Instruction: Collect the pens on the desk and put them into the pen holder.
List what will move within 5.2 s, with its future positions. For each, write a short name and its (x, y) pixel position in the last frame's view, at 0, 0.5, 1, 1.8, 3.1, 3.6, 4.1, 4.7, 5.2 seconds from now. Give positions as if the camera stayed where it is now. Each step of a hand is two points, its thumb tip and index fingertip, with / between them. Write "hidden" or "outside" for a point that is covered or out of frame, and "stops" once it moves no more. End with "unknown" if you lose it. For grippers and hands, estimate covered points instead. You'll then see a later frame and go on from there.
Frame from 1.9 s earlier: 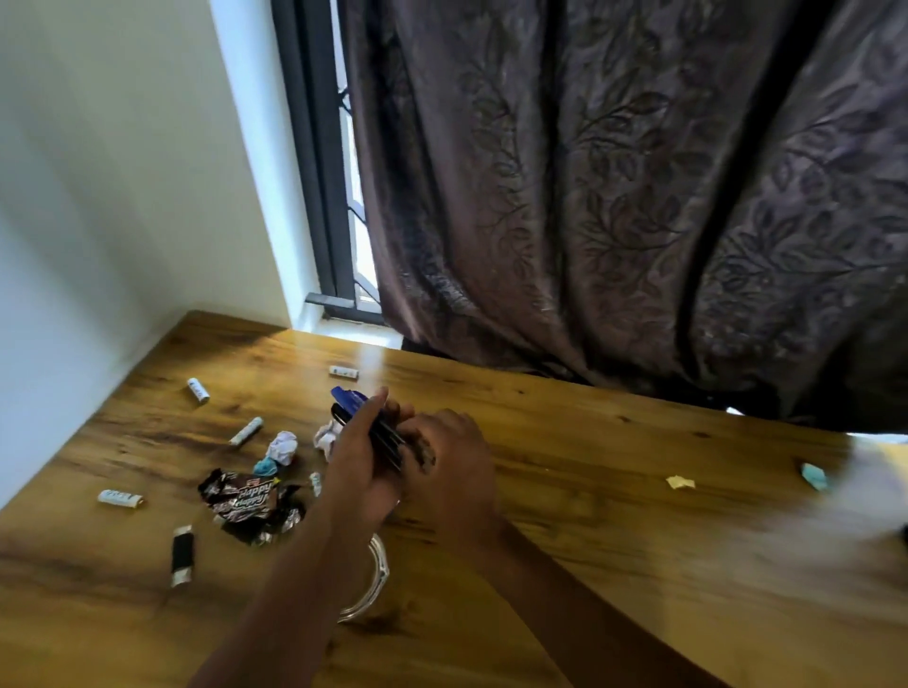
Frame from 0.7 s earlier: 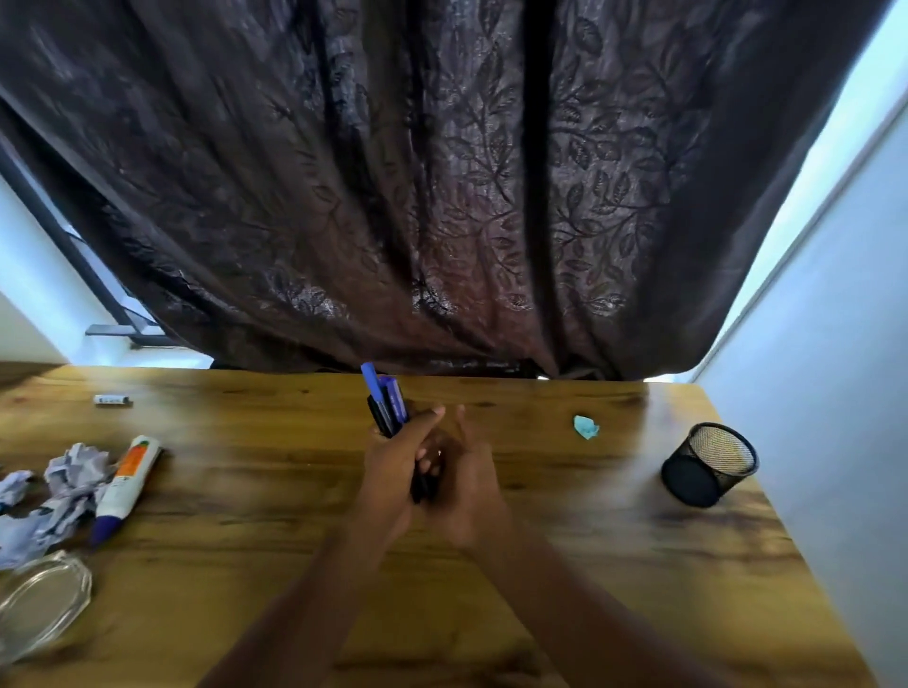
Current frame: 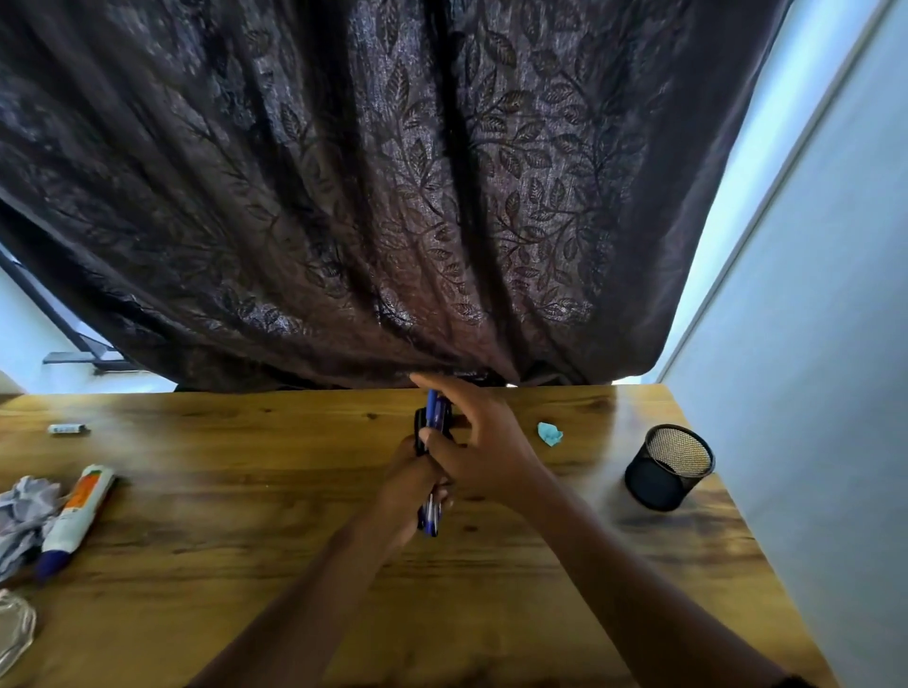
bunch of blue and black pens: (433, 457) (467, 440) (555, 430) (610, 411) (622, 415) (627, 424) (630, 423) (718, 404) (704, 425)
left hand: (447, 459)/(455, 450) (478, 433)/(487, 442) unknown
right hand: (427, 428)/(419, 369) (441, 418)/(459, 399) (535, 401)/(538, 406) (662, 387)/(624, 402) (575, 405)/(581, 396) (607, 387)/(617, 395) (625, 373)/(619, 388) (702, 367)/(691, 390) (688, 400)/(696, 420)

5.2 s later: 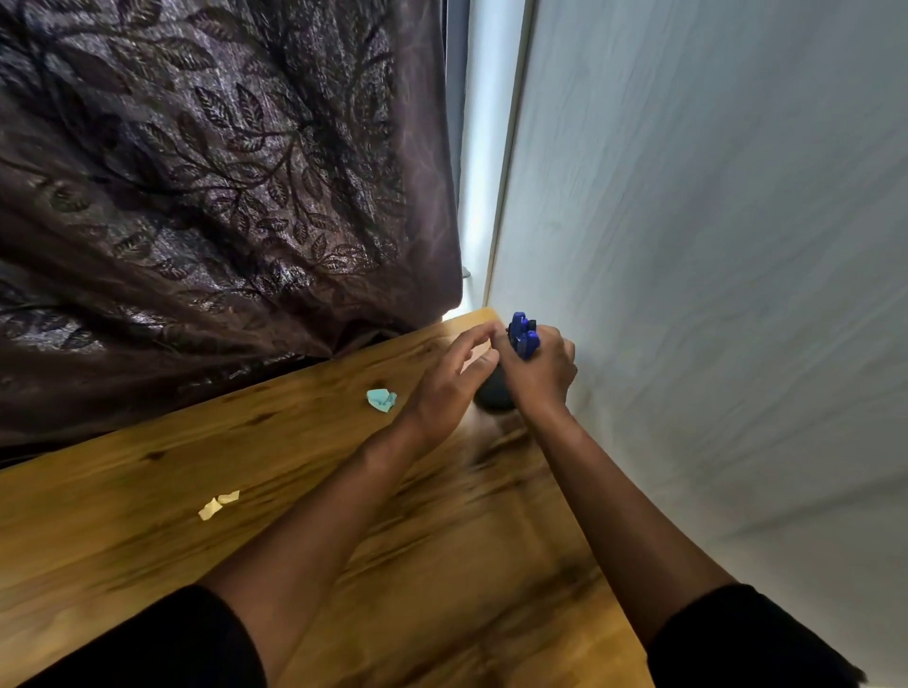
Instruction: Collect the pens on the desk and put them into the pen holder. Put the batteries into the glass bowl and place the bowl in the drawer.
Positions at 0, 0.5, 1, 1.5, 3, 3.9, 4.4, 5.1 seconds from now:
bunch of blue and black pens: (519, 345) (515, 341) (512, 348) (508, 346) (502, 352) (502, 352) hidden hidden
left hand: (495, 348)/(502, 324) (486, 340)/(492, 321) (491, 339)/(496, 322) (480, 344)/(487, 327) (235, 529)/(219, 468) (188, 605)/(128, 554) unknown
right hand: (498, 326)/(511, 342) (492, 320)/(504, 348) (488, 342)/(504, 344) (478, 349)/(524, 320) (383, 415)/(365, 398) (255, 527)/(264, 475) unknown

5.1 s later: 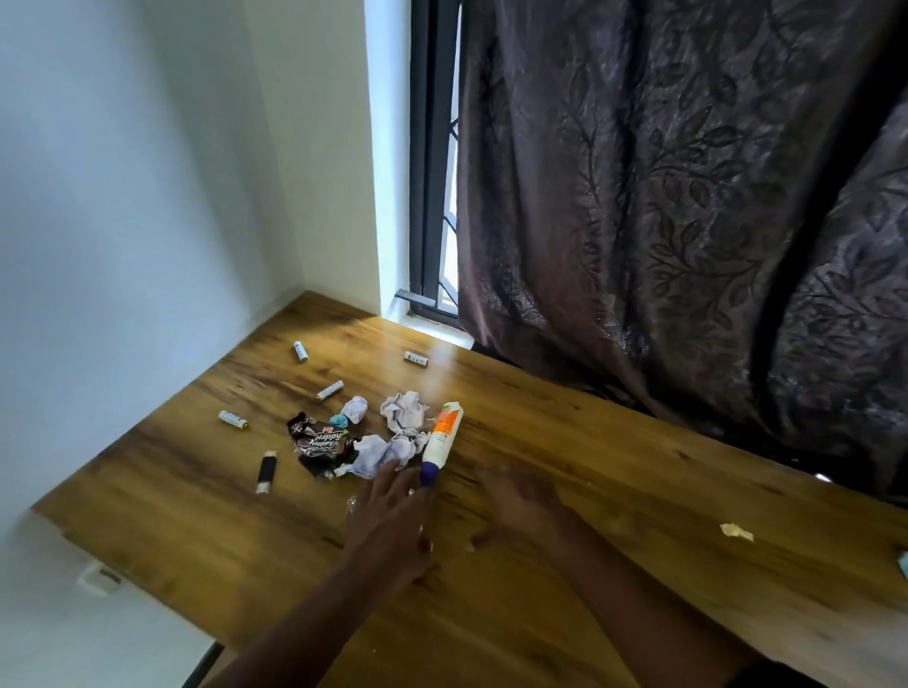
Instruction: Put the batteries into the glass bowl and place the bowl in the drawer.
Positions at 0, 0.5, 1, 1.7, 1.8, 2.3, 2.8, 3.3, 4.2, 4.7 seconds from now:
white AA battery: (233, 418) (233, 418) (233, 418) (242, 418) (242, 417) (262, 369) (265, 379) (268, 389) stops
white AA battery: (329, 390) (329, 390) (329, 390) (328, 392) (327, 395) (310, 383) (292, 371) (285, 391) (282, 381) (285, 388)
white AA battery: (299, 350) (299, 350) (299, 350) (299, 350) (299, 350) (299, 350) (299, 350) (299, 350) (278, 362) (286, 376)
white AA battery: (416, 357) (416, 357) (416, 357) (416, 357) (416, 357) (416, 357) (416, 357) (416, 357) (416, 357) (374, 356)
left hand: (434, 541)/(436, 481) (409, 553)/(391, 480) (344, 452)/(331, 435) (236, 436)/(261, 420) (234, 430)/(258, 418) (264, 371)/(274, 361) (269, 351)/(303, 362) (263, 364)/(290, 367) (250, 355)/(285, 360) (256, 360)/(290, 364)
right hand: (468, 546)/(478, 476) (470, 556)/(468, 470) (471, 560)/(466, 470) (327, 391)/(316, 383) (323, 393)/(314, 385) (323, 372)/(313, 369) (281, 368)/(284, 362) (314, 346)/(306, 346) (283, 366)/(286, 365) (400, 354)/(402, 344)

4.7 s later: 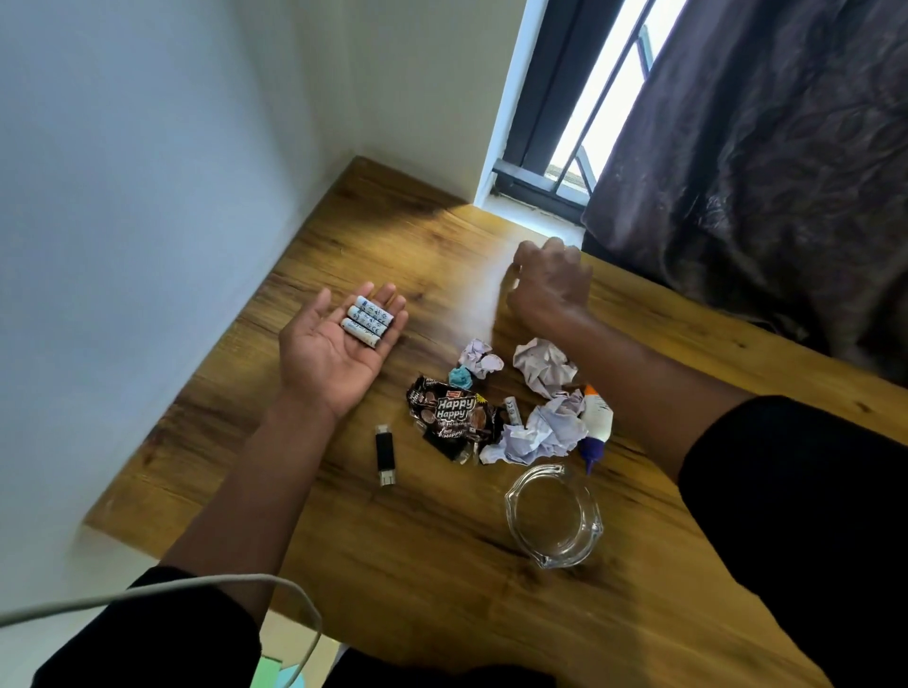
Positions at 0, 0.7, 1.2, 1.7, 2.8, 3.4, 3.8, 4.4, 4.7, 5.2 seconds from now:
white AA battery: (359, 333) (407, 331) (452, 401) (507, 486) hidden hidden hidden hidden hidden hidden
white AA battery: (366, 321) (408, 313) (451, 379) (500, 455) hidden hidden hidden hidden hidden hidden
white AA battery: (373, 311) hidden hidden (501, 434) hidden hidden hidden hidden hidden hidden
white AA battery: (496, 283) (417, 295) (411, 363) (505, 409) hidden hidden hidden hidden hidden hidden
left hand: (336, 294)/(376, 293) (377, 285)/(417, 290) (401, 320)/(443, 316) (517, 428)/(531, 400) (580, 552)/(573, 500) (573, 539)/(580, 523) (578, 525)/(549, 468) (573, 550)/(577, 515) (575, 508)/(577, 508) (572, 493)/(572, 503)
right hand: (521, 272)/(521, 255) (422, 304)/(414, 285) (407, 369)/(399, 350) (523, 419)/(513, 393) (592, 543)/(568, 508) (558, 533)/(552, 502) (564, 533)/(528, 484) (574, 542)/(568, 491) (568, 542)/(555, 474) (574, 528)/(552, 472)

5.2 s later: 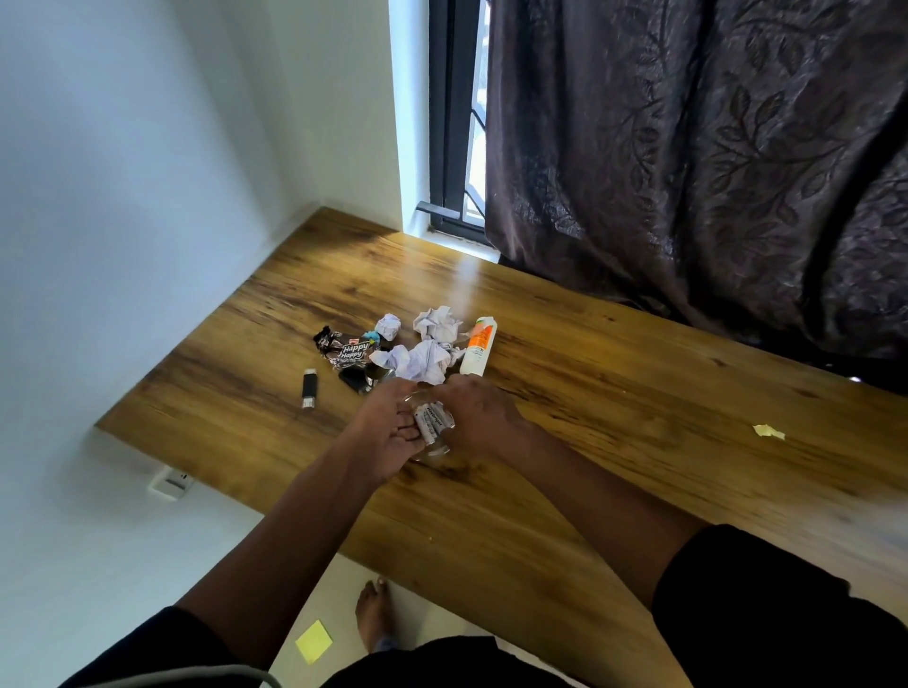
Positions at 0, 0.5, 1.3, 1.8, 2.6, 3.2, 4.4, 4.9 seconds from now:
white AA battery: (402, 361) (402, 361) (402, 361) (397, 356) (423, 373) (430, 441) (424, 443) (426, 435)
crumpled bluish-white paper: (416, 362) (416, 362) (409, 343) (401, 326) stops
left hand: (419, 386)/(431, 406) (425, 381)/(429, 397) (387, 391)/(390, 399) (379, 377)/(374, 357) (404, 396)/(419, 379) (410, 409)/(411, 405) (410, 409)/(406, 399) (381, 464)/(383, 451)
right hand: (439, 432)/(425, 392) (437, 427)/(421, 394) (423, 366)/(416, 333) (394, 362)/(406, 349) (422, 374)/(431, 366) (418, 440)/(423, 433) (442, 423)/(440, 425) (404, 480)/(403, 480)

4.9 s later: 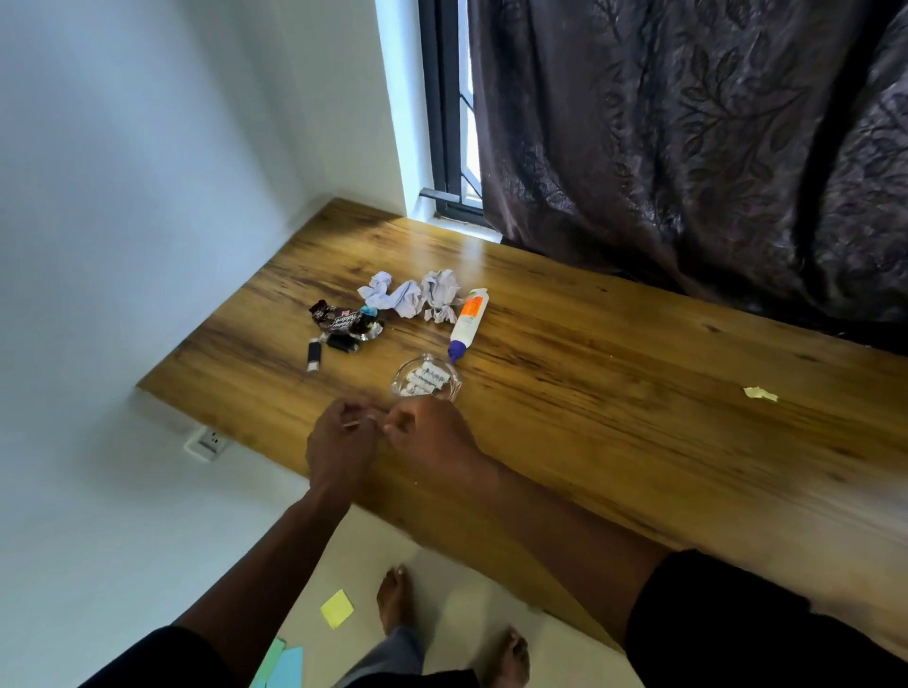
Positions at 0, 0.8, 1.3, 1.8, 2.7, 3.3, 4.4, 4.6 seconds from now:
wooden desk drawer: hidden (303, 503) (303, 503) (306, 495) (289, 550) (260, 587) outside outside
left hand: (370, 414)/(370, 402) (277, 466)/(302, 481) (273, 484)/(317, 502) (273, 473)/(327, 482) (299, 590)/(280, 561) (267, 617)/(258, 586) outside/(205, 655) outside/(204, 660)
right hand: (387, 426)/(388, 428) (332, 541)/(315, 563) (449, 575)/(420, 563) (484, 585)/(447, 557) (393, 654)/(372, 658) (331, 660)/(338, 621) outside outside

